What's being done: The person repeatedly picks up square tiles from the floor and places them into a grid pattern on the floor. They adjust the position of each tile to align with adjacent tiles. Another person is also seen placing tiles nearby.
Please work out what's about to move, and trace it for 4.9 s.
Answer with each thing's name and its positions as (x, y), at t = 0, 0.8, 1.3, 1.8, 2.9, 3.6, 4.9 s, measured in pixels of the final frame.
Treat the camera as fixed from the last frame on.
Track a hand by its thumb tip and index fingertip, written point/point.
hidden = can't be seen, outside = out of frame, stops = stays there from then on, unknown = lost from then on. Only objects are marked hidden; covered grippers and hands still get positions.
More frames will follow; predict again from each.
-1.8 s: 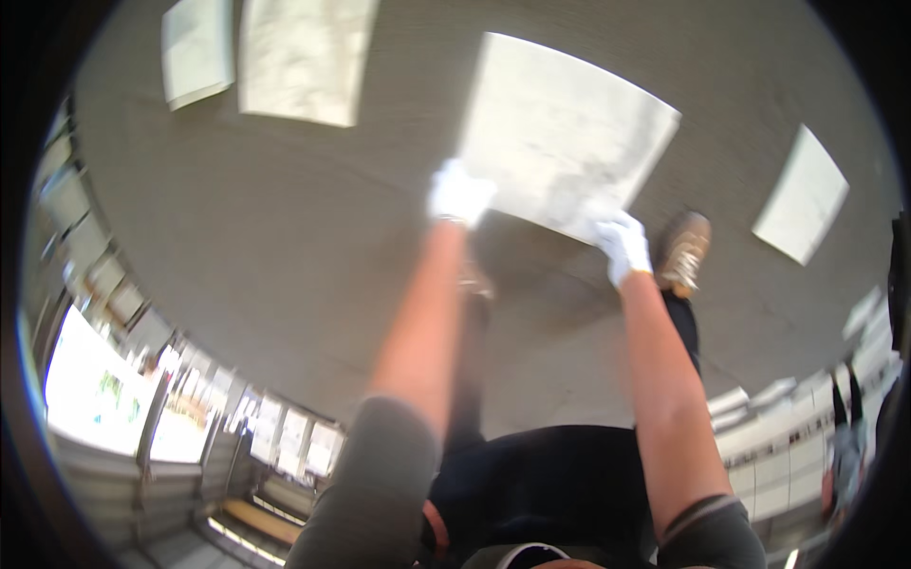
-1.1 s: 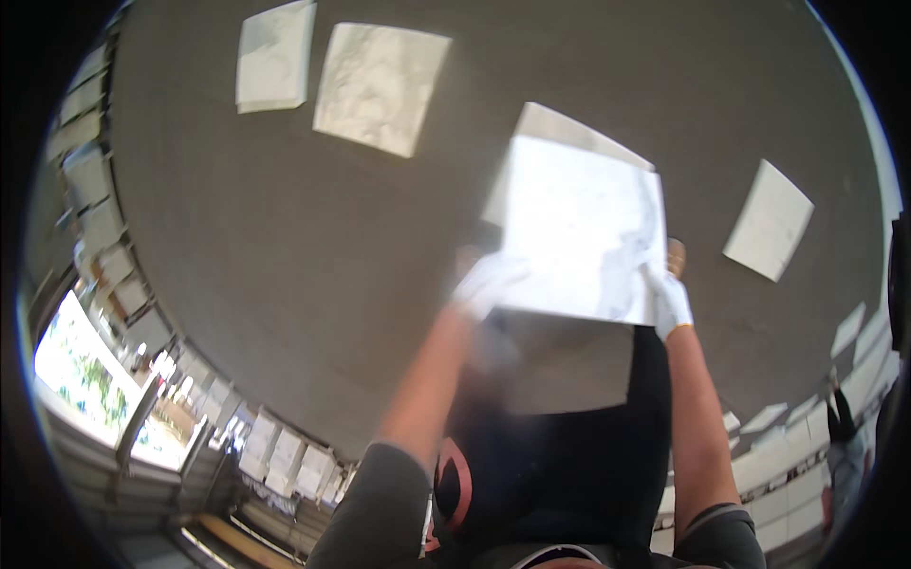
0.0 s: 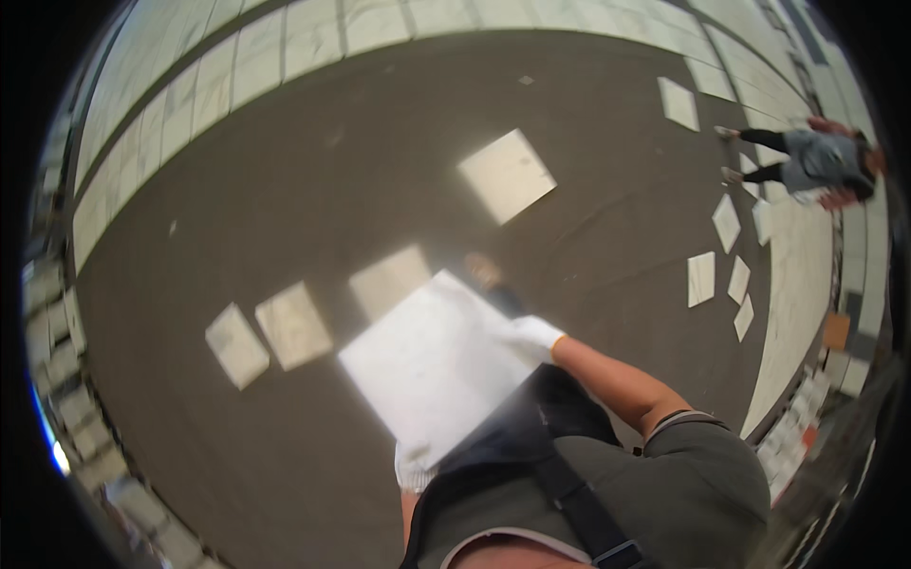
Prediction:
white marble tile with broad gray band: (438, 367) (548, 397) (651, 345) (712, 239) (757, 118) (744, 98) (680, 70)
left hand: (420, 435)/(429, 427) (504, 431)/(507, 421) (629, 373)/(626, 370) (714, 264)/(717, 263) (756, 123)/(755, 123) (734, 79)/(735, 78) (703, 79)/(697, 83)
right hand: (491, 337)/(493, 338) (568, 400)/(557, 402) (654, 362)/(643, 361) (716, 293)/(708, 289) (753, 138)/(750, 136) (747, 111)/(746, 110) (685, 81)/(683, 81)

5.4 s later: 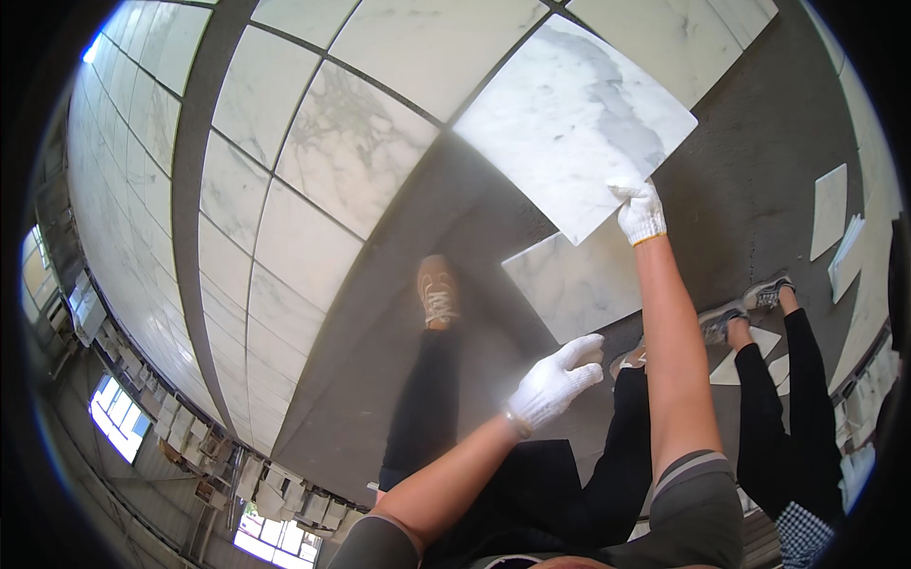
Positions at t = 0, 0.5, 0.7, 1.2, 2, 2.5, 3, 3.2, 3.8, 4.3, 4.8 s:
white marble tile with faint veins: (576, 280) (576, 280) (576, 280) (576, 280) (576, 280) (576, 280) (576, 280) (585, 267) (584, 285) (557, 342) (555, 378)
left hand: (598, 370)/(595, 340) (600, 374)/(597, 347) (599, 371)/(596, 344) (592, 358)/(587, 330) (479, 122)/(462, 109) (475, 124)/(458, 107) (496, 250)/(487, 237) (517, 272)/(500, 251) (513, 296)/(504, 285) (503, 359)/(500, 357) (530, 382)/(533, 359)
right hand: (613, 183)/(609, 167) (612, 156)/(611, 158) (609, 154)/(602, 159) (615, 169)/(631, 189) (600, 170)/(615, 179) (601, 170)/(616, 180) (643, 247)/(660, 233) (632, 286)/(654, 268) (628, 301)/(645, 283) (588, 365)/(601, 341) (571, 425)/(579, 402)

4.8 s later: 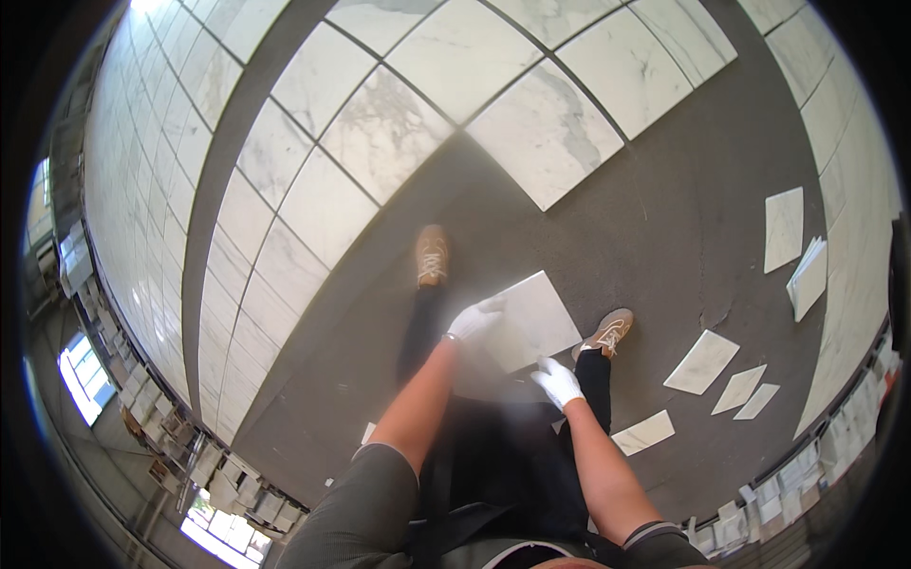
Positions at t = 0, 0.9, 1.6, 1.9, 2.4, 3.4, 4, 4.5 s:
left hand: (500, 318)/(504, 305) (363, 406)/(361, 380) (284, 328)/(288, 311) (294, 325)/(297, 309) (370, 419)/(373, 404) (572, 150)/(556, 146) (556, 52)/(531, 59) (555, 49)/(546, 59)
right hand: (533, 375)/(542, 361) (611, 408)/(616, 387) (599, 488)/(612, 465) (628, 460)/(633, 436) (777, 353)/(775, 338) (759, 100)/(747, 89) (613, 7)/outside (615, 5)/outside

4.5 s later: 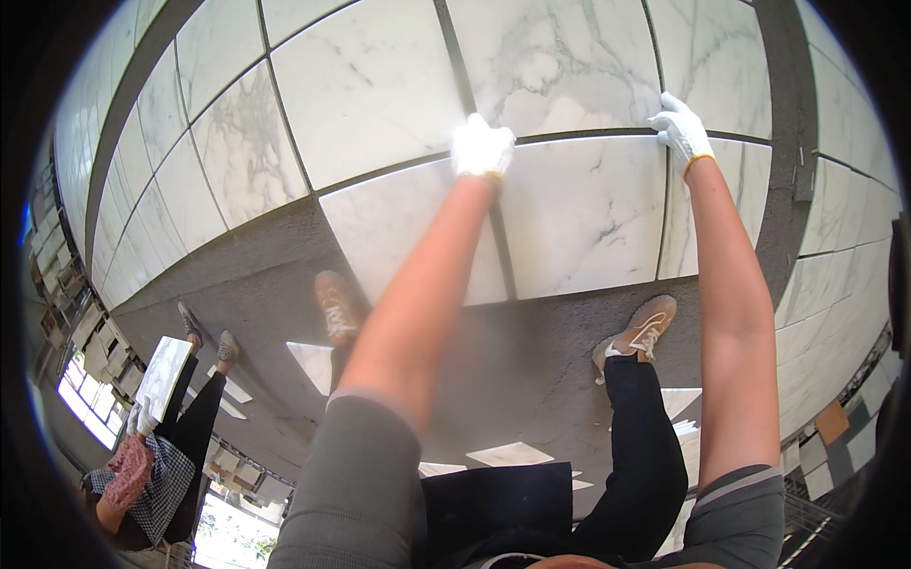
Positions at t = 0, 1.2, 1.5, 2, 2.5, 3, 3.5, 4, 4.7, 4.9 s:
white marble tile with broad gray band: (396, 230) (396, 230) (396, 230) (396, 230) (396, 230) (396, 230) (414, 238) stops
left hand: (506, 133)/(487, 135) (526, 253)/(504, 236) (529, 252)/(511, 243) (527, 246)/(505, 240) (511, 248)/(490, 229) (366, 270)/(343, 256) (379, 264)/(350, 248) (381, 269)/(350, 247) (309, 421)/(306, 401) (335, 477)/(332, 458)
right hand: (654, 116)/(660, 96) (650, 243)/(665, 214) (647, 237)/(664, 212) (648, 237)/(660, 210) (647, 246)/(659, 214) (575, 290)/(576, 266) (495, 248)/(512, 219) (499, 256)/(514, 219) (563, 442)/(582, 398) (524, 511)/(533, 466)

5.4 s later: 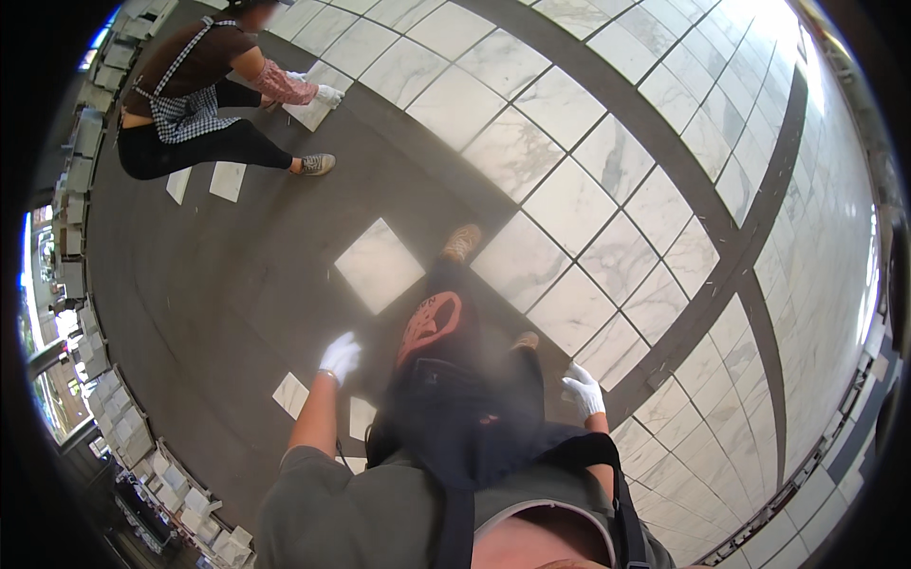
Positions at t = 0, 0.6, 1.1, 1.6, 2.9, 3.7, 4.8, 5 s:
left hand: (358, 348)/(353, 335) (397, 433)/(392, 419) (443, 500)/(442, 493) (560, 499)/(558, 492) (520, 508)/(519, 502) (515, 500)/(517, 500) (478, 475)/(477, 464) (476, 474)/(480, 463)
right hand: (568, 379)/(575, 363) (622, 425)/(623, 407) (524, 351)/(524, 326) (465, 327)/(455, 318) (377, 396)/(380, 392) (340, 506)/(342, 504) (441, 493)/(440, 491) (445, 496)/(439, 491)

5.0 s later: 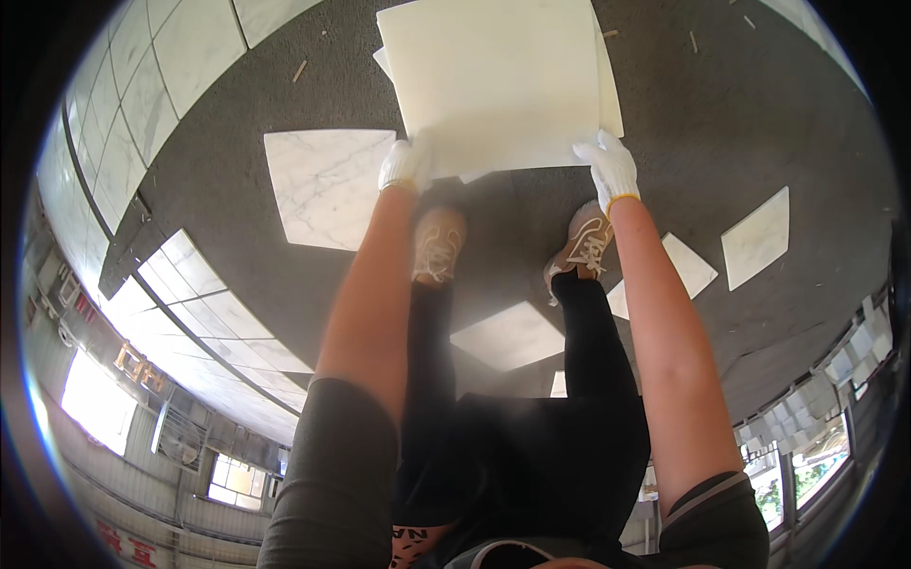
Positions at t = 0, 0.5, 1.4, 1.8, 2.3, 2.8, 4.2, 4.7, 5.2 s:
plain cream-white square tile: (494, 85) (531, 201) outside (281, 541) (265, 525) (285, 510) (319, 438) (321, 385) (318, 375)
left hand: (430, 136)/(411, 148) (463, 304)/(471, 285) outside outside (299, 553)/(291, 541) (304, 541)/(301, 539) (334, 441)/(339, 436) (333, 396)/(336, 391) (330, 387)/(334, 383)
right hand: (576, 139)/(595, 129) (668, 191)/(652, 192) outside outside/(265, 562) (217, 517)/(217, 506) (243, 496)/(239, 482) (306, 442)/(304, 438) (307, 380)/(305, 371) (307, 369)/(306, 364)

